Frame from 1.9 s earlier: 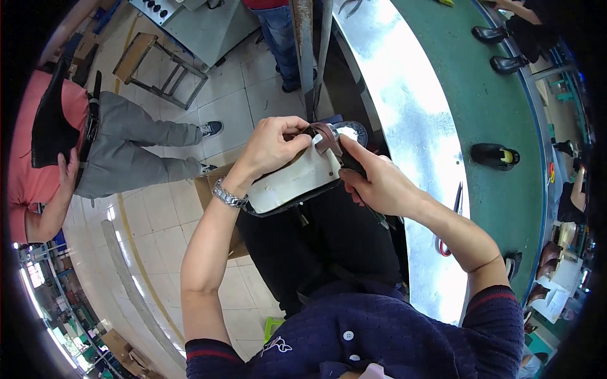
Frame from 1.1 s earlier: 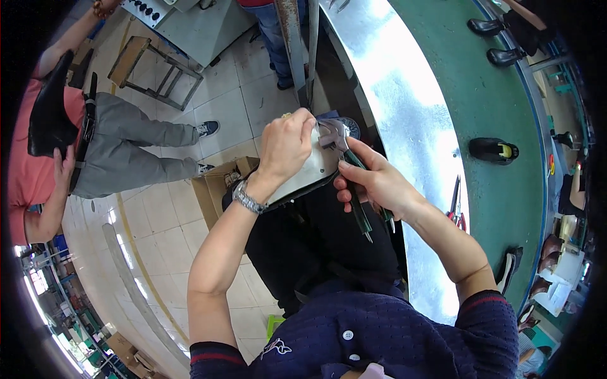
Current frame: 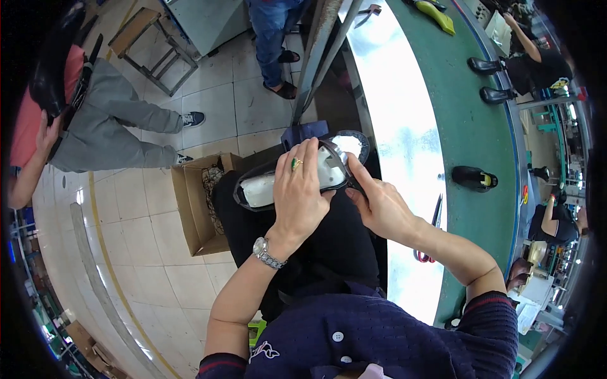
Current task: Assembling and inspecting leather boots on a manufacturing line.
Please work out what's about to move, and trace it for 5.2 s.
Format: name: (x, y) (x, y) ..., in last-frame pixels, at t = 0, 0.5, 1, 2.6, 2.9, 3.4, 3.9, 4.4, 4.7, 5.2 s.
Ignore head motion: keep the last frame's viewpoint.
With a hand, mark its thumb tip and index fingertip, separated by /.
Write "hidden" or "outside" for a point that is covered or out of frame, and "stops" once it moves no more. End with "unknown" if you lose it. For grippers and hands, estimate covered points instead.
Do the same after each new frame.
lasting pliers with dark green handles: (353, 180) (356, 180) (352, 155) (358, 186) (363, 187) (382, 173) (366, 155) (377, 151) (361, 160) (351, 174)
left hand: (327, 189)/(315, 139) (325, 189)/(318, 146) (333, 180)/(322, 146) (335, 195)/(335, 135) (332, 195)/(335, 139) (328, 197)/(341, 151) (334, 193)/(334, 144) (330, 195)/(328, 160) (332, 193)/(325, 162) (338, 188)/(329, 173)
right hand: (352, 195)/(349, 152) (361, 192)/(352, 150) (361, 156)/(356, 117) (353, 197)/(358, 167) (361, 192)/(353, 176) (385, 189)/(379, 153) (363, 173)/(369, 130) (363, 172)/(374, 125) (359, 181)/(358, 135) (353, 188)/(355, 145)

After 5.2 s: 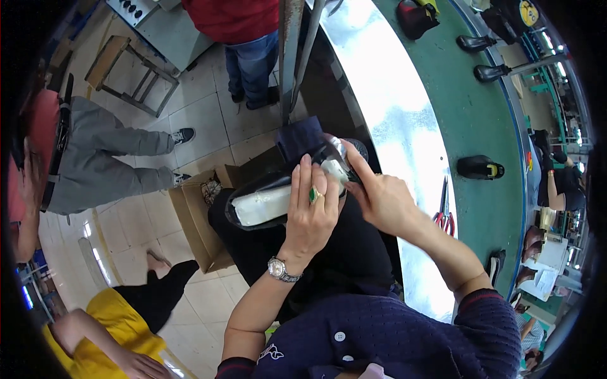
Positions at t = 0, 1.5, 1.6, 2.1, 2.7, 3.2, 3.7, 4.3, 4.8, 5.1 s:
black leather boot on last with white insole: (287, 192) (297, 194) (298, 195) (298, 192) (298, 194) (289, 190) (292, 188) (290, 187) (292, 184) (299, 182)
lasting pliers with dark green handles: (349, 172) (358, 197) (360, 163) (331, 179) (325, 189) (306, 223) (318, 165) (291, 186) (282, 195) (299, 181)
left hand: (338, 189)/(325, 175) (292, 211)/(289, 175) (293, 210)/(290, 175) (292, 213)/(292, 180) (298, 213)/(283, 181) (263, 215)/(244, 171) (275, 223)/(270, 179) (273, 218)/(266, 186) (267, 221)/(235, 182) (266, 221)/(230, 175)
right hand: (353, 187)/(348, 140) (373, 214)/(350, 162) (355, 194)/(344, 139) (344, 199)/(324, 147) (340, 206)/(321, 158) (302, 241)/(292, 210) (326, 196)/(315, 141) (304, 206)/(291, 154) (301, 210)/(273, 161) (312, 196)/(288, 155)

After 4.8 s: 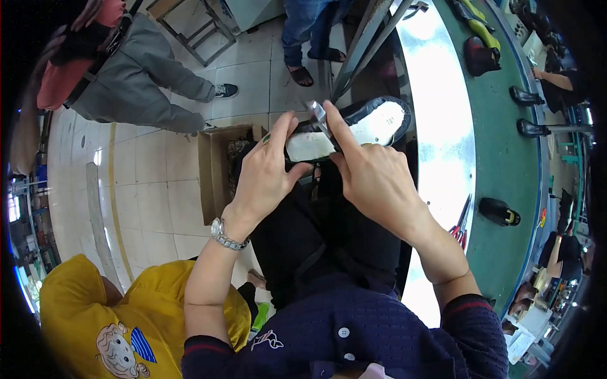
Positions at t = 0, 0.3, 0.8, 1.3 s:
black leather boot on last with white insole: (343, 135) (350, 136) (306, 192) (298, 190)
lasting pliers with dark green handles: (332, 140) (351, 134) (385, 210) (326, 215)
left hand: (304, 167)/(292, 112) (304, 166)/(291, 104) (323, 214)/(278, 178) (272, 212)/(287, 205)
right hand: (344, 162)/(336, 105) (359, 152)/(350, 106) (384, 225)/(377, 185) (348, 230)/(315, 197)

